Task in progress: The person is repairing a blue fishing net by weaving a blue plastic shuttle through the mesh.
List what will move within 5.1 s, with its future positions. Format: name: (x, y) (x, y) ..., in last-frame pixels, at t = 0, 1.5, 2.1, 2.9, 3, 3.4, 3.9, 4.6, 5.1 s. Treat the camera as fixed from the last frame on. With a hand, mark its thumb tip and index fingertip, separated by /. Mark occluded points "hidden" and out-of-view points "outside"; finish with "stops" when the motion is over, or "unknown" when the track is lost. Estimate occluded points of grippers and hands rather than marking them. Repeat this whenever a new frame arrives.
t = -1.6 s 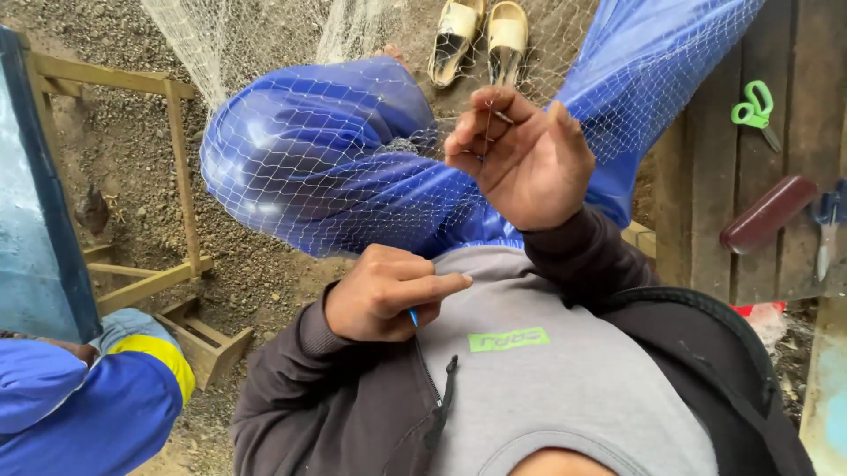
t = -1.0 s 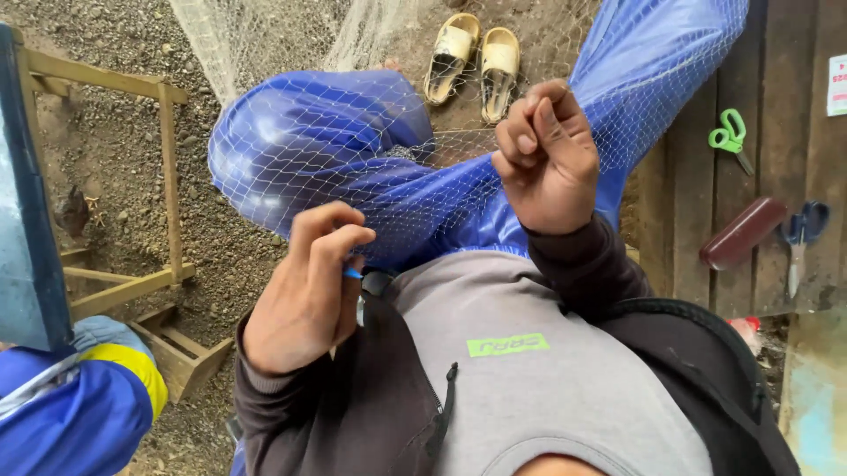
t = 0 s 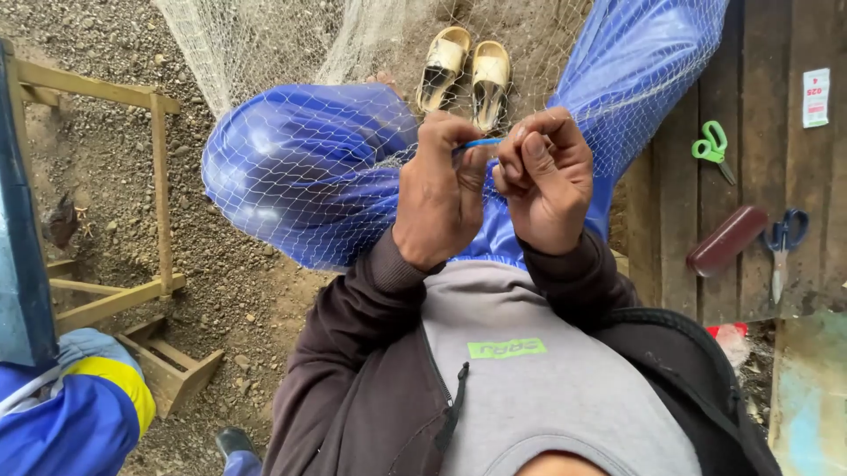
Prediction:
blue plastic netting shuttle: (471, 144) (436, 255) (444, 257) (424, 258) (418, 267) (383, 289) (392, 303) (392, 310) (363, 290)
white mesh fishing net: (384, 126) (393, 139) (391, 137) (388, 136) (391, 137) (393, 137) (386, 149) stops
left hand: (476, 148)/(472, 134) (446, 235)/(433, 199) (455, 234)/(461, 217) (431, 232)/(442, 212) (419, 240)/(436, 225) (400, 257)/(407, 233) (391, 274)/(410, 247) (387, 285)/(405, 255) (381, 299)/(392, 287)
right hand: (533, 132)/(525, 135) (505, 141)/(495, 149) (506, 145)/(494, 152) (491, 147)/(487, 154) (514, 150)/(512, 153) (494, 158)/(490, 166) (482, 149)/(479, 166) (495, 158)/(486, 169) (523, 141)/(510, 162)

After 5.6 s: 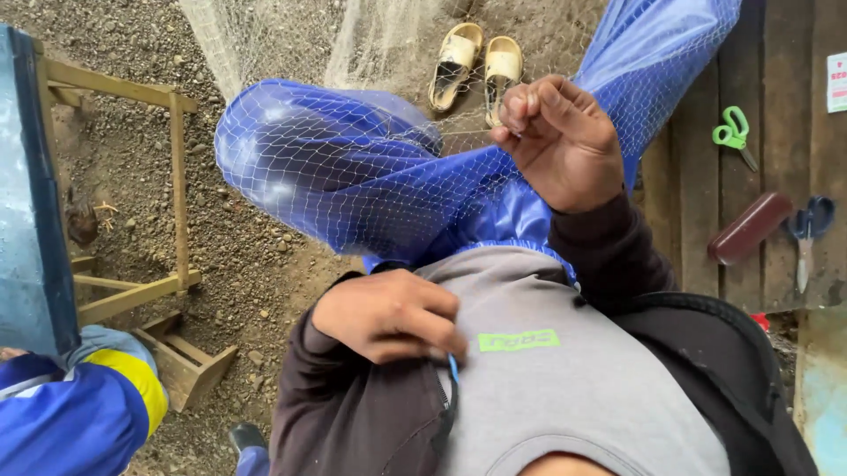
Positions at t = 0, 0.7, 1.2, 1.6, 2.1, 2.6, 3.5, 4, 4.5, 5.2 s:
blue plastic netting shuttle: (450, 360) (385, 283) (291, 294) (438, 180) (499, 133) (510, 177) (493, 176) (468, 301) (411, 271) (421, 290)
white mesh fishing net: (397, 126) (400, 117) (404, 116) (399, 120) (402, 108) (400, 116) (410, 109) (411, 113) (399, 118) (397, 136)
left hand: (446, 351)/(462, 360) (379, 287)/(388, 301) (313, 332)/(299, 364) (429, 181)/(445, 167) (486, 143)/(500, 114) (524, 176)/(538, 185) (509, 197)/(510, 206) (494, 320)/(488, 318) (425, 267)/(412, 216) (407, 267)/(431, 249)
right hand: (544, 85)/(533, 109) (520, 121)/(508, 141) (525, 118)/(517, 130) (521, 123)/(513, 145) (537, 130)/(525, 153) (508, 122)/(508, 147) (536, 124)/(523, 144) (509, 136)/(502, 154) (506, 118)/(497, 135) (501, 164)/(495, 183)

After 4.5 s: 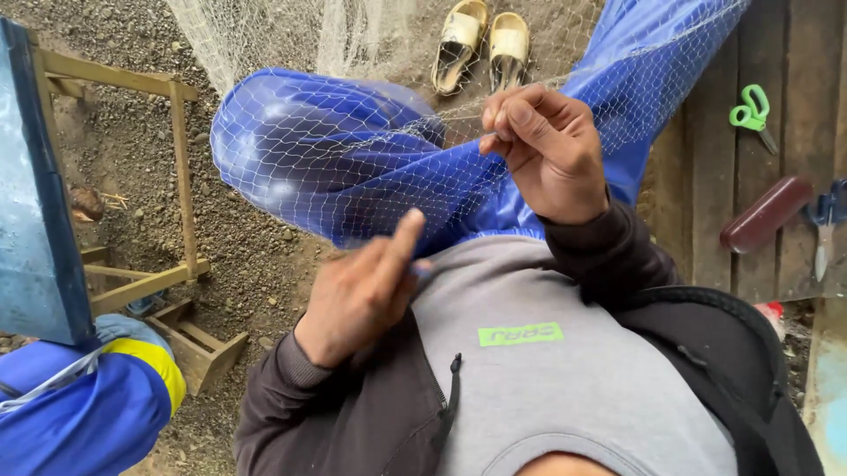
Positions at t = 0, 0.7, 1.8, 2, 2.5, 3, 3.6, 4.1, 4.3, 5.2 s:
blue plastic netting shuttle: (413, 270) (425, 285) (487, 131) (501, 132) (508, 144) (530, 208) (452, 143) (501, 220) (495, 383) hidden
left hand: (428, 266)/(413, 214) (410, 262)/(434, 243) (469, 133)/(483, 115) (482, 133)/(499, 119) (500, 156)/(501, 132) (563, 272)/(531, 271) (511, 161)/(504, 160) (549, 271)/(566, 249) (513, 358)/(504, 352) (430, 260)/(454, 237)
right hand: (511, 111)/(501, 129) (506, 156)/(499, 176) (546, 127)/(534, 147) (545, 130)/(533, 149) (538, 141)/(525, 163) (520, 122)/(524, 154) (548, 122)/(534, 140) (531, 127)/(523, 147) (537, 116)/(529, 134) (510, 151)/(510, 171)

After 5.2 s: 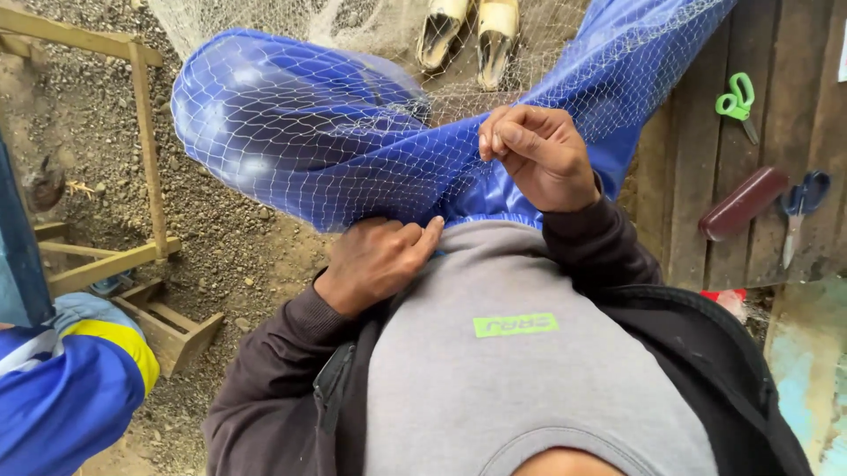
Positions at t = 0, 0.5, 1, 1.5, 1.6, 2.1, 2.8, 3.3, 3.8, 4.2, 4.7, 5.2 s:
blue plastic netting shuttle: hidden hidden (470, 122) (515, 110) (532, 119) (537, 120) (544, 148) (525, 105) (543, 276) (462, 129) (432, 102) (450, 202)
white mesh fishing net: (384, 99) (390, 89) (388, 73) (381, 70) (380, 71) (380, 75) (373, 89) (366, 84) (387, 89) (390, 70) (394, 62) (396, 55)
left hand: (419, 243)/(443, 219) (425, 240)/(453, 210) (434, 132)/(461, 108) (490, 115)/(531, 91) (493, 122)/(536, 98) (496, 124)/(517, 119) (484, 163)/(532, 147) (549, 129)/(558, 106) (578, 318)/(587, 325) (498, 144)/(504, 146) (507, 152)/(487, 170) (488, 263)/(529, 221)
right hand: (506, 128)/(504, 150) (524, 109)/(514, 130) (553, 100)/(540, 123) (558, 97)/(547, 125) (554, 102)/(544, 133) (571, 102)/(566, 130) (560, 126)/(549, 145) (552, 103)/(539, 119) (545, 83)/(538, 111) (559, 84)/(548, 111) (560, 85)/(551, 109) (545, 85)/(529, 108)

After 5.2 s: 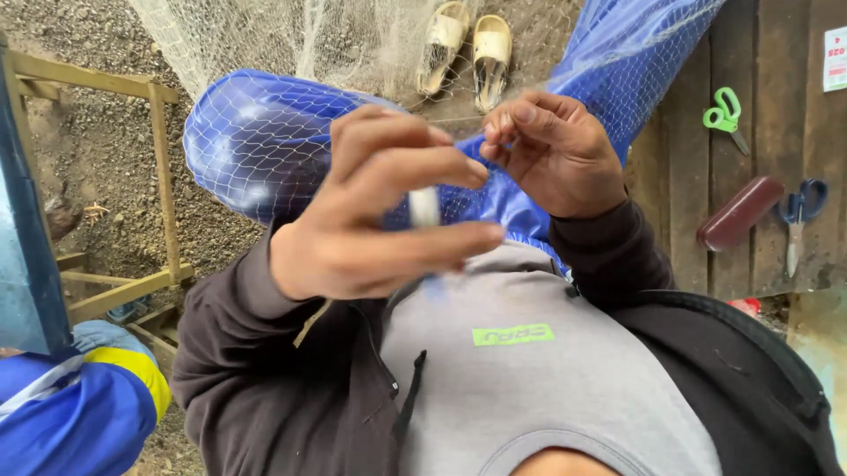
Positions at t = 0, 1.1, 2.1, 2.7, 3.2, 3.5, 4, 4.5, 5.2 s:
blue plastic netting shuttle: (425, 218) hidden hidden (453, 121) (462, 107) (496, 141) (361, 323) (362, 307) hidden
white mesh fishing net: (384, 90) (377, 126) (372, 117) (361, 112) (357, 110) (365, 114) stops
left hand: (460, 272)/(498, 233) (399, 266)/(424, 241) (404, 252)/(443, 216) (449, 127)/(456, 115) (460, 113)/(467, 89) (495, 138)/(482, 111) (370, 353)/(425, 297) (414, 252)/(397, 265) (388, 237)/(415, 213)
right hand: (520, 111)/(507, 132) (478, 150)/(477, 167) (534, 96)/(520, 117) (537, 104)/(530, 124) (536, 106)/(526, 125) (513, 116)/(507, 137) (516, 104)/(507, 120) (470, 134)/(460, 129) (500, 132)/(493, 141)

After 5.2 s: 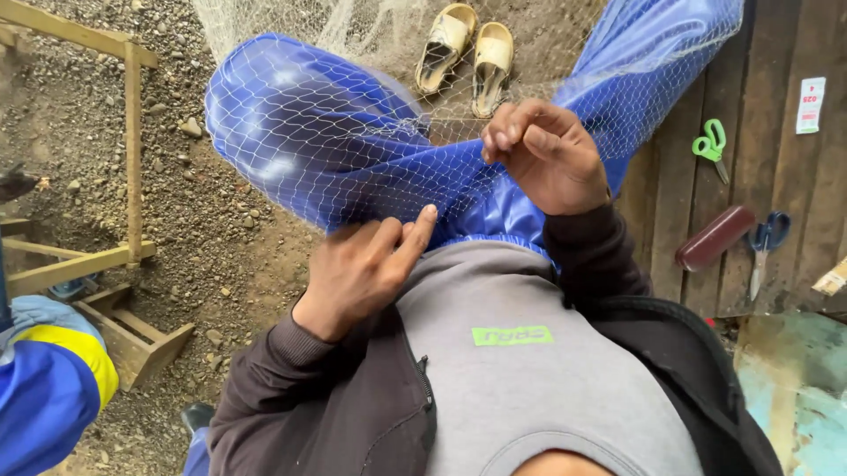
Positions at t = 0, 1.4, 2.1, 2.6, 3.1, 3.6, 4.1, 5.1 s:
blue plastic netting shuttle: hidden hidden (401, 248) (520, 131) (536, 152) (540, 142) (544, 130) (457, 108)
white mesh fishing net: (390, 106) (401, 105) (397, 105) (400, 98) (410, 100) (412, 97) (419, 89) (431, 72)
left hand: (405, 230)/(433, 207) (407, 285)/(416, 277) (426, 260)/(456, 258) (515, 136)/(530, 108) (528, 179)/(534, 126) (533, 124)/(558, 103) (582, 176)/(543, 192) (554, 148)/(523, 162)
right hand: (528, 134)/(518, 142) (546, 125)/(533, 149) (541, 126)/(534, 150) (572, 133)/(565, 156) (556, 141)/(550, 161) (548, 112)/(545, 140) (559, 123)/(547, 148) (578, 107)/(562, 136)

